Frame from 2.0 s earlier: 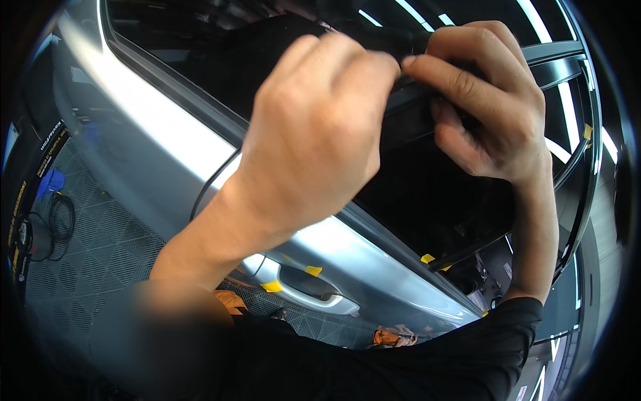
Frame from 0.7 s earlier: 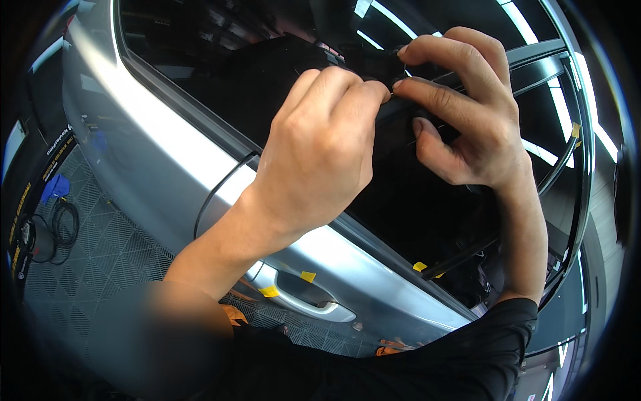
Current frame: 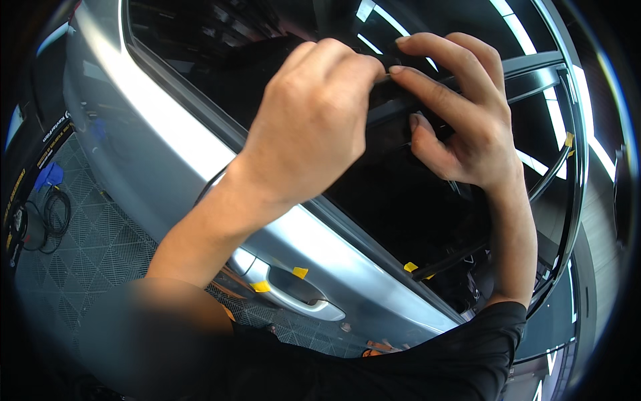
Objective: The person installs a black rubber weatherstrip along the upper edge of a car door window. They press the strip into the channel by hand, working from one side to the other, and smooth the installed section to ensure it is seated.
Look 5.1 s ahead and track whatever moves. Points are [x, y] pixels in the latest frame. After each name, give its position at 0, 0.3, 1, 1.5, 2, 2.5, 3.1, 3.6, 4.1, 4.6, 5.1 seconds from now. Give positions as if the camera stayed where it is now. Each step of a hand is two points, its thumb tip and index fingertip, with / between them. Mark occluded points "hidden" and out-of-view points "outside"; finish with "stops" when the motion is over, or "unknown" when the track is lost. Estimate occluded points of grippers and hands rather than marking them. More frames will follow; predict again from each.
small metal razor blade: [387, 75] [386, 78] [385, 99] [380, 83] [403, 79] [418, 73] hidden hidden [376, 40] [469, 118] [412, 145]
left hand: [361, 91]/[373, 82] [358, 93]/[368, 79] [359, 96]/[370, 89] [354, 93]/[367, 85] [375, 83]/[394, 78] [380, 85]/[405, 72] [380, 95]/[409, 84] [377, 94]/[403, 80] [357, 47]/[347, 13] [414, 143]/[398, 88] [395, 99]/[396, 84]
right hand: [433, 122]/[411, 80] [432, 126]/[405, 81] [428, 134]/[401, 88] [427, 122]/[399, 80] [553, 56]/[546, 27] [555, 72]/[558, 56] [494, 45]/[499, 21] [490, 46]/[494, 22] [497, 39]/[502, 12] [490, 133]/[426, 76] [422, 129]/[413, 117]

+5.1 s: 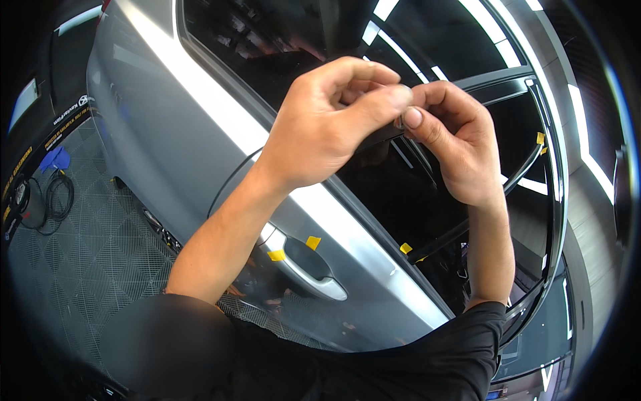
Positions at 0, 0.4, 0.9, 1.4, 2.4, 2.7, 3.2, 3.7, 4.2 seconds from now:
small metal razor blade: [403, 120] [380, 73] [382, 100] [380, 100] [372, 110] [370, 113] [367, 113] [362, 114] [358, 115]
left hand: [392, 90]/[393, 86] [338, 84]/[333, 74] [283, 131]/[282, 118] [278, 132]/[277, 123] stops
right hand: [408, 110]/[403, 107] [398, 80]/[389, 67] [404, 93]/[386, 97] [412, 99]/[388, 94] [401, 107]/[372, 103] [400, 104]/[369, 102] [397, 110]/[369, 106] [394, 113]/[366, 109] [390, 115]/[362, 110]

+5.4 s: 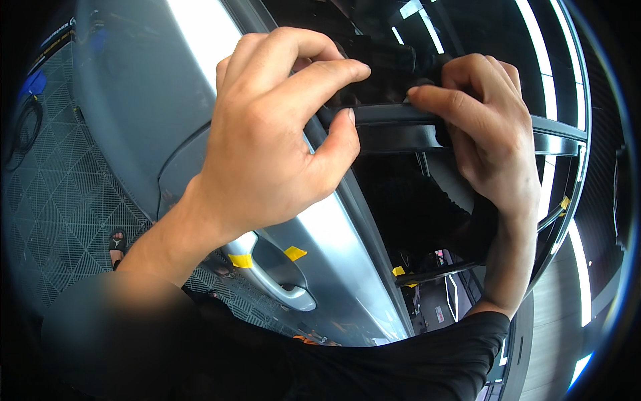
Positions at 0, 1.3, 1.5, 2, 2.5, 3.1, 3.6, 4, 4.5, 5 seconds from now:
small metal razor blade: [408, 99] [415, 79] [428, 75] [420, 208] [245, 328] [127, 283] [361, 51] [500, 104] [490, 110] [494, 109]
left hand: [325, 115]/[354, 77] [327, 107]/[347, 83] [324, 103]/[345, 78] [347, 280]/[395, 140] [234, 319]/[258, 298] [123, 307]/[132, 269] [344, 55]/[349, 49] [490, 99]/[497, 92] [479, 103]/[484, 100] [480, 103]/[487, 101]
right hand: [443, 112]/[419, 93] [454, 98]/[425, 79] [457, 88]/[432, 64] [444, 216]/[466, 228] [277, 322]/[286, 278] [159, 269]/[146, 252] [168, 329]/[167, 327] [147, 301]/[154, 298] [159, 330]/[166, 324] [163, 322]/[172, 316]

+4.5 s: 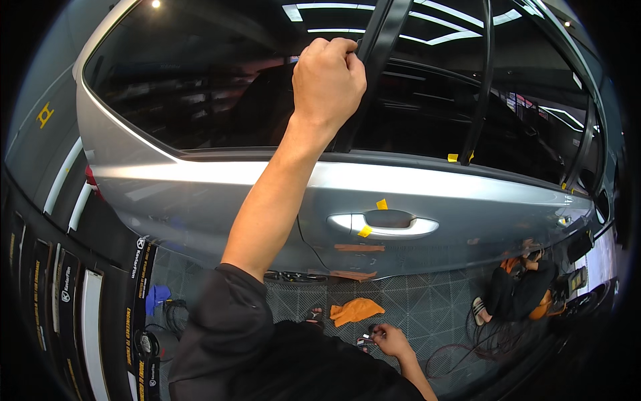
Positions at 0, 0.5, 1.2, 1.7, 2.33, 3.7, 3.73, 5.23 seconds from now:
small metal razor blade: [359, 45] [359, 42] [341, 39] [342, 44] hidden hidden hidden [342, 79]
left hand: [350, 54]/[351, 46] [351, 54]/[352, 44] [335, 50]/[338, 40] [335, 54]/[337, 46] [345, 64]/[350, 51] [345, 65]/[351, 53] [346, 64]/[351, 52] [337, 100]/[325, 69]
right hand: [373, 337]/[376, 330] [372, 328]/[376, 321] [378, 326]/[381, 320] [378, 325]/[382, 320] [375, 326]/[379, 320] [375, 327]/[380, 320] [375, 327]/[380, 319] [369, 301]/[373, 294]

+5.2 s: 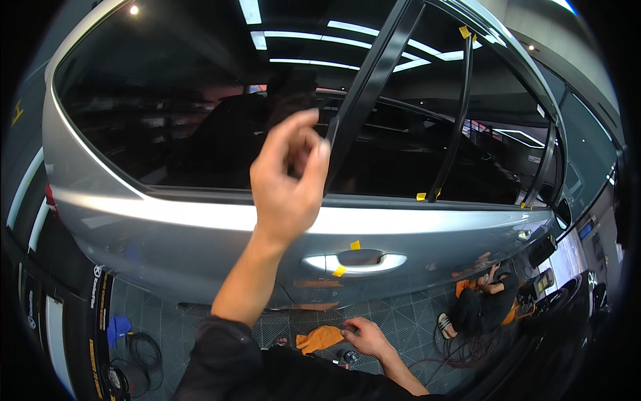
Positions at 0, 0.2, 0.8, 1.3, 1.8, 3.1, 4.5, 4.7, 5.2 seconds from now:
small metal razor blade: [332, 128] [331, 214] [328, 279] [315, 318] [322, 300] [266, 246] [297, 160] stops
left hand: [323, 149]/[316, 117] [325, 225]/[316, 185] [319, 282]/[343, 244] [306, 316]/[317, 302] [247, 294]/[251, 283] [254, 249]/[257, 227] [294, 165]/[294, 158] stops
right hand: [342, 332]/[345, 324] [341, 311]/[343, 304] [328, 286]/[325, 270] [316, 322]/[314, 315] [338, 286]/[335, 280] [263, 255]/[266, 250] [342, 223]/[349, 216] [356, 208]/[362, 203] [353, 214]/[357, 209]

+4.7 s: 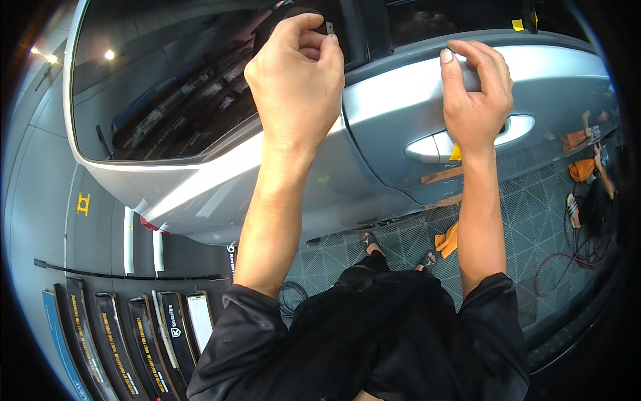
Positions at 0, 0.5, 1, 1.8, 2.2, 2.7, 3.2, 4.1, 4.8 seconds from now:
left hand: [328, 37]/[322, 29] [328, 38]/[321, 26] [338, 38]/[331, 23] [334, 27]/[325, 14] [332, 26]/[326, 13] [327, 22]/[321, 9] [324, 14]/[318, 3] [326, 5]/[328, 1] outside
right hand: [443, 58]/[446, 48] [443, 69]/[444, 60] [443, 79]/[444, 69] [447, 80]/[447, 69] [438, 61]/[441, 48] [439, 61]/[443, 49] [457, 49]/[461, 39] [450, 48]/[456, 36] [448, 51]/[456, 37]

